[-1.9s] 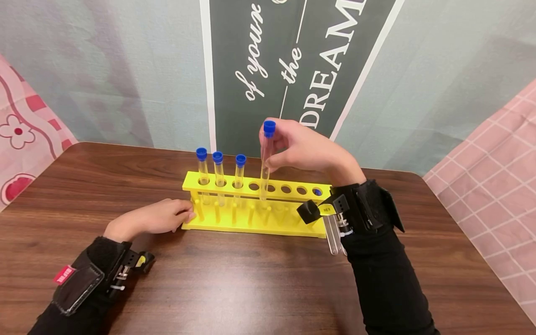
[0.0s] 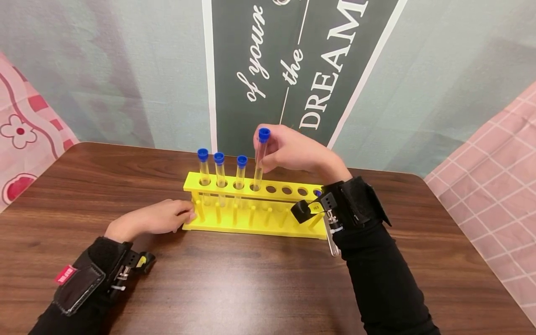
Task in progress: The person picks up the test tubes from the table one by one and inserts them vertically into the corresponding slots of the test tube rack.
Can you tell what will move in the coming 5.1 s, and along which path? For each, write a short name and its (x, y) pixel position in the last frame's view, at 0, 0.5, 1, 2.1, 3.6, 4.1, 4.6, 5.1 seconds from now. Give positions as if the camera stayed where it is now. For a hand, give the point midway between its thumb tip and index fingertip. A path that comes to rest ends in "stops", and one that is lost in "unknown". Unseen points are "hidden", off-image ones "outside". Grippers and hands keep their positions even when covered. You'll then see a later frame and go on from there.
clear test tube with blue cap: (260, 164) (260, 172) (258, 177) (257, 183) stops
right hand: (264, 161) (264, 169) (263, 175) (263, 179) (274, 179) (295, 184) (317, 187) (337, 190)

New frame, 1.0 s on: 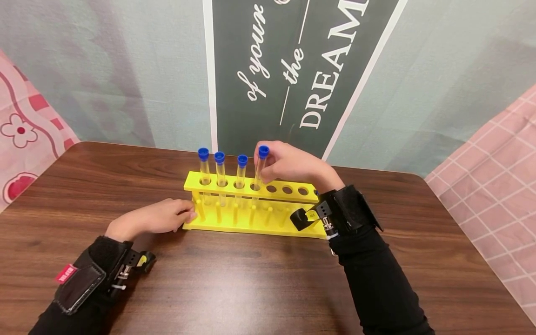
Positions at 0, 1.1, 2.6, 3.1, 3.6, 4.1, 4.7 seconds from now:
right hand: (263, 174) (263, 179) (275, 179) (296, 184) (318, 187) (337, 189) (350, 188)

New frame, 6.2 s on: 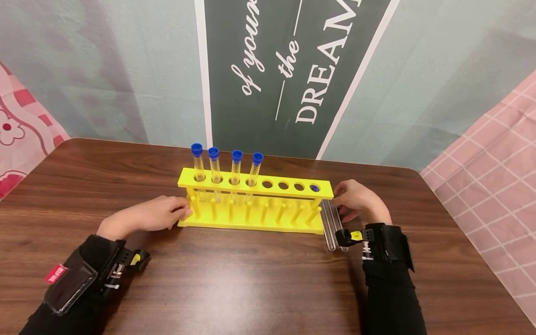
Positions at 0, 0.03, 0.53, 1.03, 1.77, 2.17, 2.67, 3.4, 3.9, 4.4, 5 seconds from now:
clear test tube with blue cap: (337, 219) (337, 219) (337, 219) (338, 219) (342, 218) (345, 217) (348, 212) (345, 207) (339, 205) (325, 205) (314, 205)
right hand: (338, 202) (338, 202) (338, 203) (339, 205) (341, 206) (346, 203) (350, 199) (349, 192) (343, 195) (332, 200) (319, 201)

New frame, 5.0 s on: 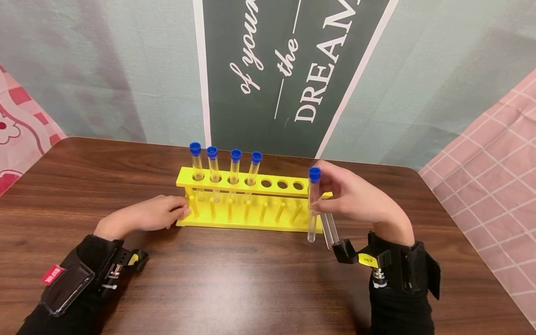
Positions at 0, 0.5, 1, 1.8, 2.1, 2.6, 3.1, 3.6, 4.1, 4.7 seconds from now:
clear test tube with blue cap: (313, 205) (304, 205) (300, 203) (297, 202) (295, 203) (289, 203) (281, 196) (278, 195) (278, 190) (280, 178)
right hand: (319, 200) (309, 200) (305, 200) (301, 199) (298, 201) (292, 201) (286, 193) (283, 190) (282, 185) (285, 173)

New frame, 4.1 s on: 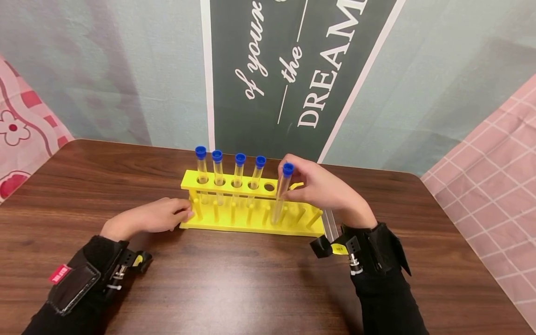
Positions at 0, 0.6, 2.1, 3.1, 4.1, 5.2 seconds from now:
clear test tube with blue cap: (281, 194) (283, 182) (282, 154) (280, 164) (274, 179) (272, 183)
right hand: (286, 189) (288, 177) (290, 146) (285, 159) (278, 174) (278, 180)

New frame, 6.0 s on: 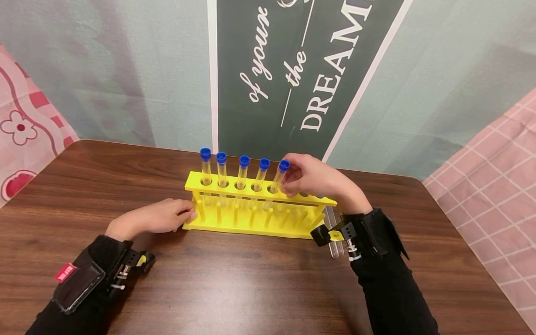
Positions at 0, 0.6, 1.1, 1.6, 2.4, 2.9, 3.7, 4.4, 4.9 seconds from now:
right hand: (287, 184) (296, 191) (303, 195) (320, 194) (346, 188) (351, 190) (343, 201) (336, 206) (335, 207)

